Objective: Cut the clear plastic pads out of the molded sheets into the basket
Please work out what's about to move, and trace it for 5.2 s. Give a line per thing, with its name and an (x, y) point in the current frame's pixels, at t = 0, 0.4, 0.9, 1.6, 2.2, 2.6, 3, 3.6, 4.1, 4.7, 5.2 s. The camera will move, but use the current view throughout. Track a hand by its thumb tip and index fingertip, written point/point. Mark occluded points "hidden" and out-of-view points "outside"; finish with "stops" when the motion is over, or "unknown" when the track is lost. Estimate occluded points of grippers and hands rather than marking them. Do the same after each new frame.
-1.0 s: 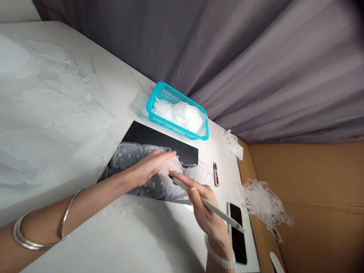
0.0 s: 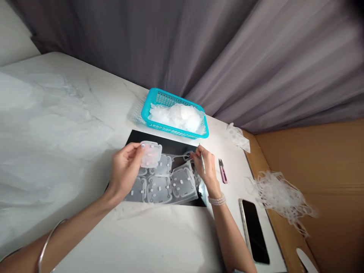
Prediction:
white-handled craft knife: (202, 161) (203, 163) (202, 162) (202, 162) (200, 166) (199, 166) (198, 167) (204, 165) (203, 171) (200, 169) (199, 170)
clear plastic pad: (150, 154) (153, 160) (158, 164) (159, 165) (153, 156) (153, 155) (154, 156) (164, 153) (152, 162) (154, 165) (154, 168)
left hand: (149, 146)/(149, 146) (149, 148)/(152, 150) (146, 150)/(158, 152) (157, 160)/(165, 154) (148, 153)/(154, 146) (149, 152)/(154, 146) (148, 152)/(154, 146) (140, 145)/(154, 144) (138, 142)/(160, 147) (139, 144)/(164, 151) (144, 147)/(165, 154)
right hand: (192, 152)/(200, 159) (178, 153)/(192, 159) (174, 159)/(193, 161) (174, 157)/(192, 160) (170, 164)/(188, 164) (170, 165)/(188, 163) (169, 163)/(188, 163) (177, 156)/(194, 160) (177, 155)/(195, 166) (172, 159)/(189, 164) (172, 160)/(189, 164)

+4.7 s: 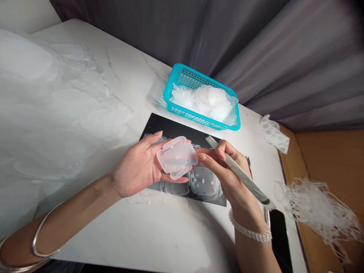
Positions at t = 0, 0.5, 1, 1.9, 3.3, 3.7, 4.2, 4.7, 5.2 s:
white-handled craft knife: (239, 171) (236, 173) (295, 175) (278, 169) (206, 208) stops
pink thread snips: (249, 166) (249, 166) (249, 166) (242, 160) (187, 177) (186, 176) (185, 174) stops
clear plastic pad: (177, 157) (178, 160) (168, 154) (153, 148) (150, 153) (153, 152) stops
left hand: (162, 130)/(189, 142) (168, 135)/(191, 145) (182, 161)/(183, 160) (171, 148)/(170, 151) (176, 157)/(169, 153) (181, 158)/(175, 155) (181, 158)/(175, 156) (177, 157)/(176, 154) (174, 156)/(175, 153)
right hand: (201, 153)/(221, 162) (201, 154)/(221, 162) (286, 151)/(262, 149) (252, 163)/(249, 162) (178, 178)/(178, 175) (181, 178)/(179, 173) (180, 176)/(179, 171) (183, 176)/(179, 172) (185, 175)/(179, 174)

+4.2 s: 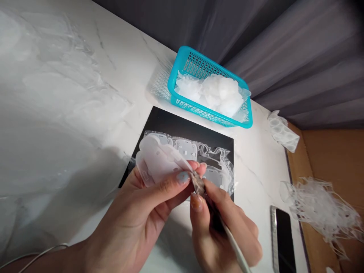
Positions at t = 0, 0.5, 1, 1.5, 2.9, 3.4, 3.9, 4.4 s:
white-handled craft knife: (232, 241) (232, 241) (233, 241) (328, 210) (249, 155) (247, 156) (260, 161) (258, 149)
pink thread snips: (200, 187) (200, 186) (200, 185) (282, 177) (258, 159) (255, 169) stops
clear molded plastic sheet: (192, 159) (192, 159) (192, 159) (192, 159) (192, 159) (192, 159) (206, 193) (222, 195)
clear plastic pad: (162, 162) (162, 161) (162, 161) (162, 160) (170, 148) hidden hidden hidden
left hand: (200, 172)/(190, 166) (195, 170)/(192, 164) (189, 167)/(190, 163) (188, 167)/(183, 160) (170, 148)/(180, 143) (192, 88)/(204, 51) (165, 137)/(162, 126) (173, 130)/(171, 128)
right hand: (195, 190)/(193, 184) (197, 191)/(193, 185) (200, 188)/(192, 187) (288, 184)/(276, 171) (252, 160)/(249, 161) (252, 160)/(251, 160) (255, 162)/(251, 164) (261, 156)/(255, 151)

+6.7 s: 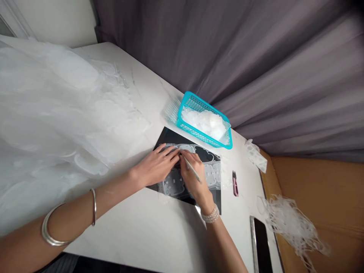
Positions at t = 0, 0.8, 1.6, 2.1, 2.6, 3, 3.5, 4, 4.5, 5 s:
white-handled craft knife: (191, 168) (253, 180) (221, 156) (214, 168) (221, 174) (230, 180) (229, 177) (221, 185) (223, 180) (220, 181)
clear plastic pad: (187, 149) (215, 161) (189, 165) (187, 157) (180, 147) (185, 149) (182, 147) (183, 149) (183, 148) (185, 152)
left hand: (173, 164)/(179, 156) (180, 162)/(185, 157) (197, 161)/(195, 162) (196, 150)/(192, 153) (185, 139)/(186, 138) (191, 140)/(192, 140) (184, 139)/(188, 138) (183, 139)/(188, 138) (185, 139)/(189, 139) (194, 152)/(189, 148)
right hand: (184, 156)/(178, 151) (236, 165)/(232, 162) (199, 149)/(212, 154) (210, 157)/(215, 164) unknown

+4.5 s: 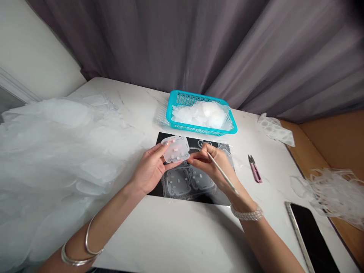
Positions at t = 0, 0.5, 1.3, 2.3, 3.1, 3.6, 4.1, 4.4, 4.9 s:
white-handled craft knife: (221, 171) (219, 174) (219, 176) (216, 174) (211, 173) (220, 162) (224, 164) (210, 185) (223, 169)
clear plastic pad: (176, 149) (178, 152) (171, 154) (174, 160) (170, 151) (181, 166) (182, 164) (176, 154) (176, 158)
left hand: (170, 141)/(176, 139) (180, 151)/(178, 148) (181, 154)/(176, 150) (182, 159)/(178, 159) (179, 152)/(176, 149) (181, 157)/(188, 156) (175, 152)/(181, 155) (166, 138)/(182, 148) (161, 135)/(185, 145)
right hand: (190, 159)/(207, 158) (190, 160)/(207, 161) (189, 158)/(206, 160) (191, 159)/(206, 159) (185, 151)/(187, 159) (196, 145)/(197, 158) (195, 150)/(196, 158) (188, 158)/(186, 160) (198, 149)/(195, 157)

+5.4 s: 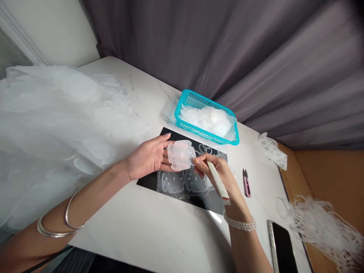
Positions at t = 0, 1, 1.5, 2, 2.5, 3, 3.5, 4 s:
white-handled craft knife: (217, 180) (238, 156) (228, 170) (248, 191) (264, 183) (212, 171) (209, 171) (207, 184)
clear molded plastic sheet: (186, 176) (186, 176) (188, 173) (190, 173) (195, 174) (193, 171) stops
clear plastic pad: (181, 155) (216, 133) hidden hidden hidden hidden hidden hidden
left hand: (172, 133)/(188, 146) (173, 144)/(181, 144) (169, 152)/(174, 142) (170, 144)/(171, 145) (188, 190)/(189, 173) (187, 191)/(186, 172) stops
right hand: (192, 159)/(195, 169) (224, 133)/(219, 136) (227, 158)/(226, 161) (240, 183)/(248, 190) (245, 166)/(230, 166) (187, 164)/(183, 164) (185, 165)/(179, 165) (188, 171)/(180, 166)

